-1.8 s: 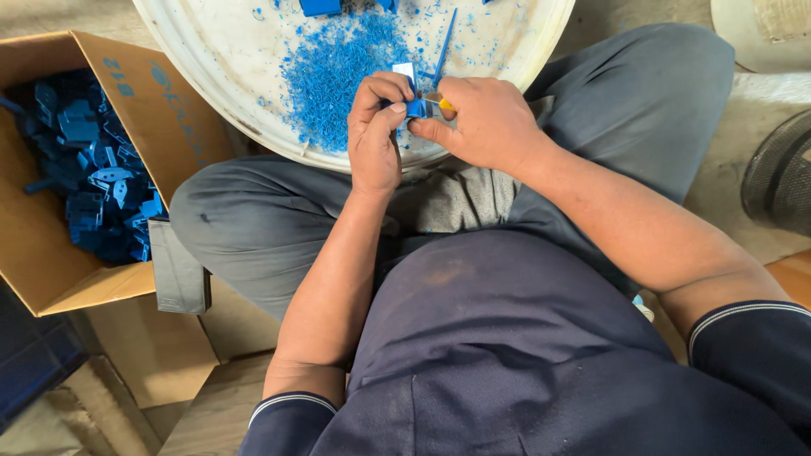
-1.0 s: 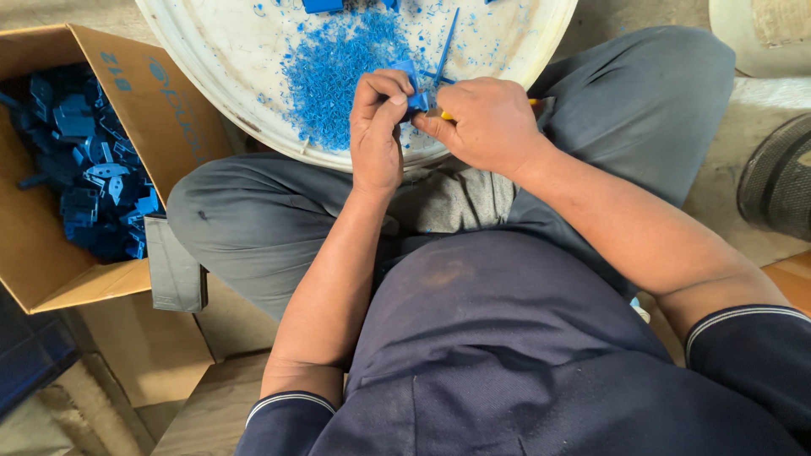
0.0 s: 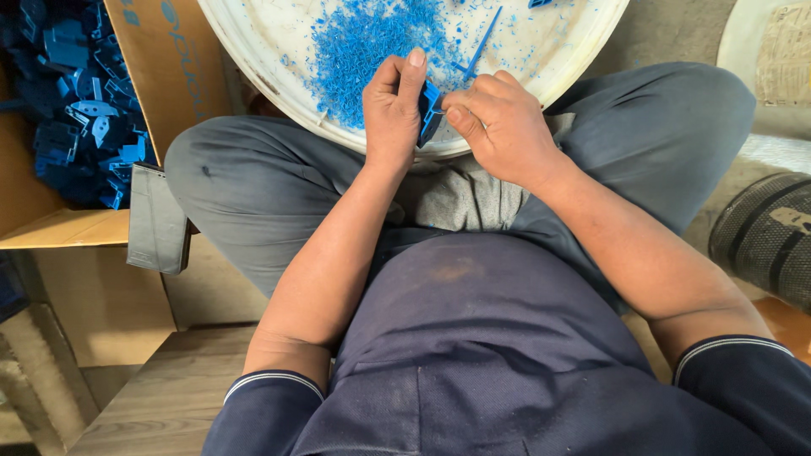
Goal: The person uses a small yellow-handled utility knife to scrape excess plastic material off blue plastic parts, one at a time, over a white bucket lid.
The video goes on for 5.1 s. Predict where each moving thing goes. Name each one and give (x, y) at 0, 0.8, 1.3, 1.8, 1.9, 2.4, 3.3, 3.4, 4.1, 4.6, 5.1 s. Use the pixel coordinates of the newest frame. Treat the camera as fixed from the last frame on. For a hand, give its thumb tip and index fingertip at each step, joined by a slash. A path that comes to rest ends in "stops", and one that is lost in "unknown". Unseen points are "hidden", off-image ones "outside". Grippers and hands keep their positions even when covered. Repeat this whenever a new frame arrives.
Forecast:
blue plastic housing: (430, 111) (433, 97) (436, 92) (436, 95) (436, 96) (432, 91) (439, 78) (438, 77) (434, 76) (432, 68) (436, 61)
yellow utility knife: hidden (495, 69) (476, 86) (472, 92) (471, 91) (463, 95) (473, 97) (468, 111) (468, 99) (469, 113) (482, 97)
left hand: (417, 56)/(417, 91) (413, 45)/(424, 67) (426, 38)/(430, 65) (435, 39)/(437, 66) (434, 36)/(436, 64) (429, 29)/(427, 60) (432, 10)/(429, 48) (432, 10)/(430, 47) (425, 7)/(425, 42) outside/(409, 35) (382, 18)/(409, 30)
right hand: (447, 113)/(446, 106) (484, 74)/(476, 58) (428, 150)/(465, 84) (425, 162)/(468, 96) (423, 164)/(468, 95) (419, 146)/(464, 95) (423, 137)/(476, 108) (422, 138)/(473, 114) (418, 136)/(474, 107) (421, 128)/(477, 115) (439, 100)/(484, 110)

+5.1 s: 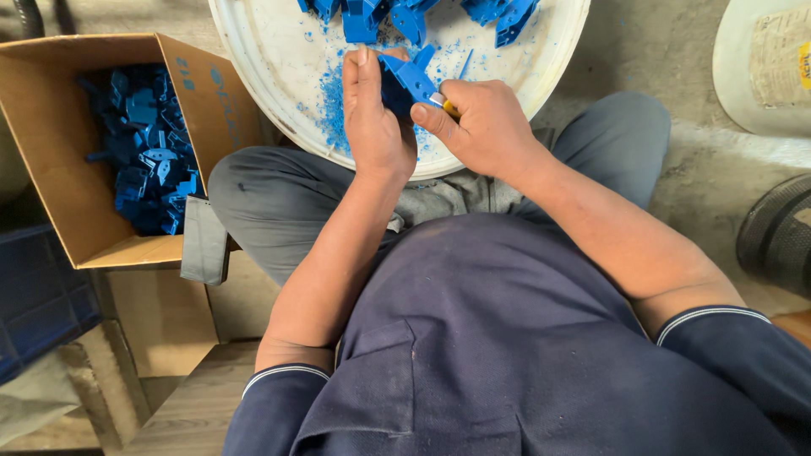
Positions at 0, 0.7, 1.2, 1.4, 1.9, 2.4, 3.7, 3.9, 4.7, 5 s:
blue plastic housing: (408, 84) (413, 100) (414, 99) (415, 100) (415, 100) (413, 95) (394, 93) (388, 90) (408, 79) (410, 94)
yellow utility knife: (452, 109) (440, 104) (441, 106) (442, 106) (442, 106) (450, 125) (440, 134) (448, 118) (451, 96) (450, 128)
left hand: (360, 55)/(383, 61) (388, 50)/(390, 74) (392, 50)/(393, 77) (394, 52)/(395, 78) (395, 53)/(397, 77) (405, 49)/(399, 69) (339, 65)/(377, 61) (325, 71)/(374, 58) (401, 91)/(374, 50) (366, 74)/(400, 80)
right hand: (413, 114)/(460, 120) (400, 144)/(441, 107) (401, 143)/(444, 107) (401, 145)/(445, 109) (401, 143)/(446, 110) (411, 146)/(458, 135) (406, 149)/(446, 139) (410, 145)/(441, 129) (422, 103)/(436, 99) (420, 98)/(423, 100)

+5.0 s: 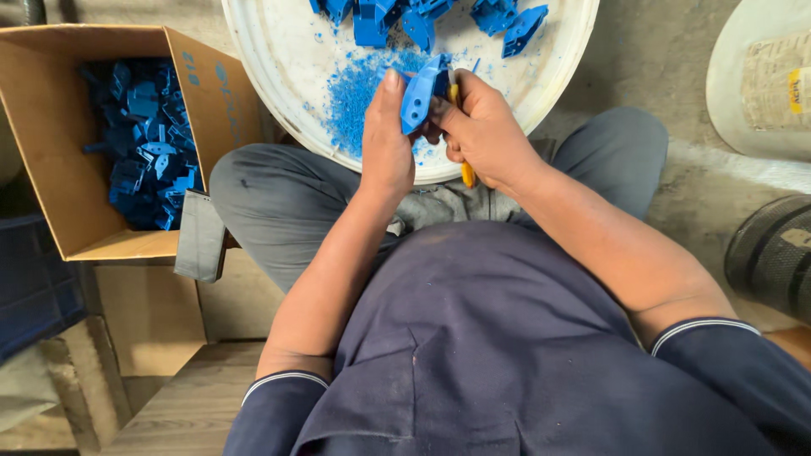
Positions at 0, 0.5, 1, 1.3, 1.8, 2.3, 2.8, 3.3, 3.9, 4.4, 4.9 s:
blue plastic housing: (423, 96) (388, 83) (417, 86) (418, 85) (417, 83) (420, 64) (412, 83) (413, 81) (416, 77) (415, 78) (414, 105)
yellow utility knife: (461, 132) (467, 164) (444, 118) (432, 141) (456, 124) (458, 92) (442, 115) (442, 114) (443, 108) (438, 121) (464, 89)
left hand: (383, 74)/(414, 81) (364, 56)/(366, 53) (406, 61)/(398, 61) (408, 63)/(403, 61) (403, 60)/(396, 55) (399, 54)/(399, 21) (401, 53)/(387, 66) (397, 56)/(384, 69) (396, 48)/(385, 68) (392, 52)/(381, 71) (395, 61)/(402, 71)
right hand: (434, 100)/(436, 103) (456, 160)/(434, 148) (447, 134)/(449, 123) (434, 148)/(428, 158) (445, 140)/(447, 131) (456, 105)/(442, 98) (443, 128)/(437, 135) (441, 133)/(440, 131) (446, 130)/(445, 105) (442, 137)/(441, 113) (447, 99)/(449, 107)

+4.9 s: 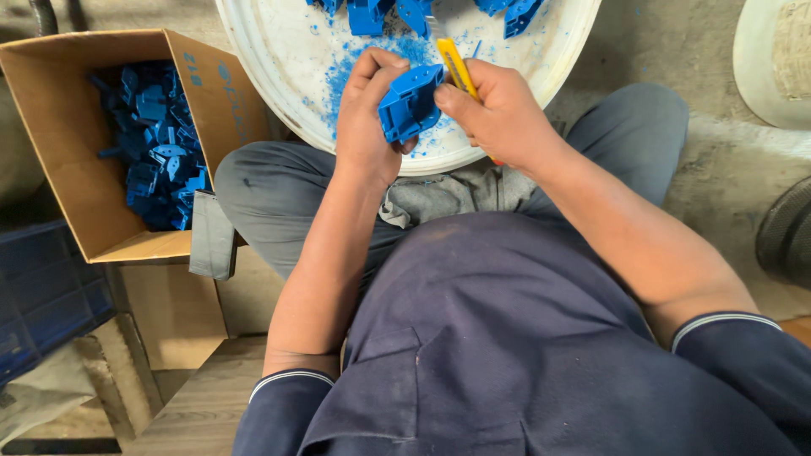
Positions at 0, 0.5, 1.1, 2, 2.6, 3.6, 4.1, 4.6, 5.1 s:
blue plastic housing: (411, 103) (412, 97) (397, 114) (405, 113) (407, 116) (405, 118) (409, 118) stops
yellow utility knife: (463, 82) (471, 109) (446, 129) (440, 123) (444, 118) (457, 127) (454, 124) (451, 122) (451, 109)
left hand: (388, 59)/(396, 68) (445, 112)/(411, 59) (436, 159)/(415, 90) (450, 142)/(421, 93) (456, 130)/(415, 87) (456, 150)/(419, 90) (459, 149)/(423, 90) (457, 142)/(421, 87) (450, 127)/(415, 80)
right hand: (445, 93)/(449, 101) (456, 88)/(441, 98) (445, 139)/(444, 122) (453, 136)/(445, 115) (454, 130)/(443, 109) (451, 139)/(453, 122) (453, 135)/(454, 117) (451, 133)/(450, 116) (458, 112)/(455, 121)

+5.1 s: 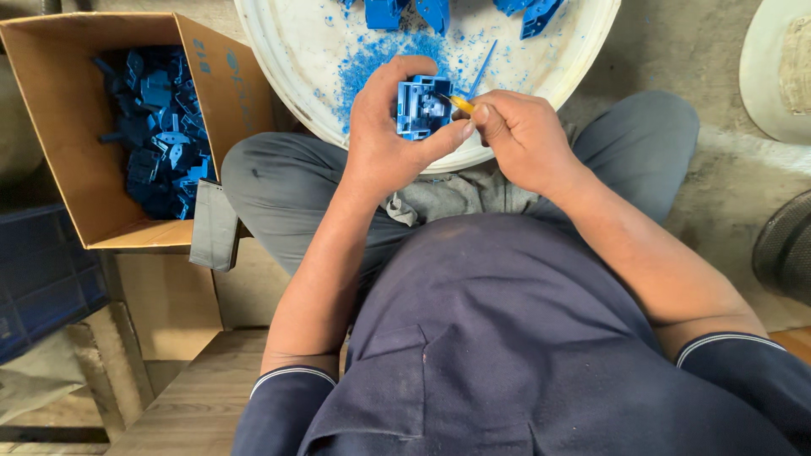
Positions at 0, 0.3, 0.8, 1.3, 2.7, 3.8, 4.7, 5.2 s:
right hand: (472, 109)/(469, 119) (470, 114)/(475, 118) (467, 114)/(475, 120) (468, 115)/(476, 120) (479, 109)/(477, 117) (470, 118)/(471, 129) (478, 126)/(470, 103) (479, 124)/(468, 102)

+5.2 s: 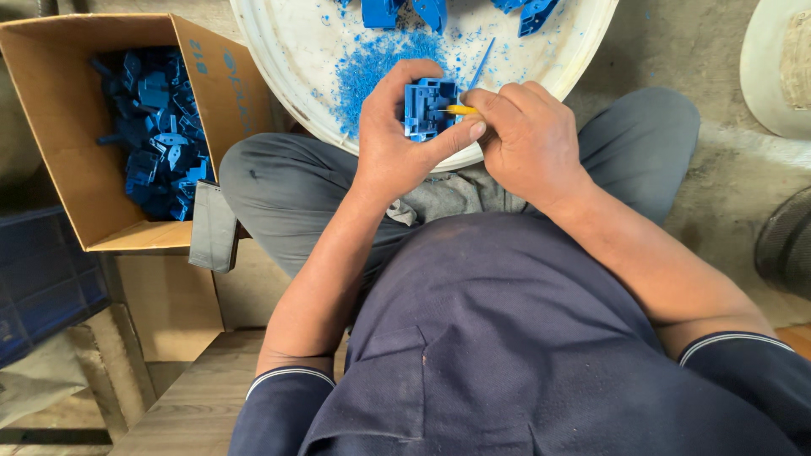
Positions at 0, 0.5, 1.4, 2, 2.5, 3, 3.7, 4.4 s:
blue plastic housing: (431, 109) (432, 120) (434, 115) (432, 116) (435, 127) (418, 126) (399, 110) (409, 117)
yellow utility knife: (466, 110) (462, 129) (470, 128) (467, 123) (464, 140) (464, 138) (437, 102) (460, 93)
left hand: (479, 128)/(443, 79) (467, 152)/(453, 95) (473, 149)/(453, 89) (478, 146)/(449, 85) (473, 163)/(456, 100) (451, 157)/(422, 98) (425, 130)/(400, 73) (382, 102)/(390, 95)
right hand: (478, 122)/(467, 100) (466, 134)/(474, 136) (474, 140)/(471, 115) (471, 134)/(467, 115) (469, 148)/(471, 135) (466, 159)/(461, 141) (436, 128)/(429, 75) (441, 115)/(437, 70)

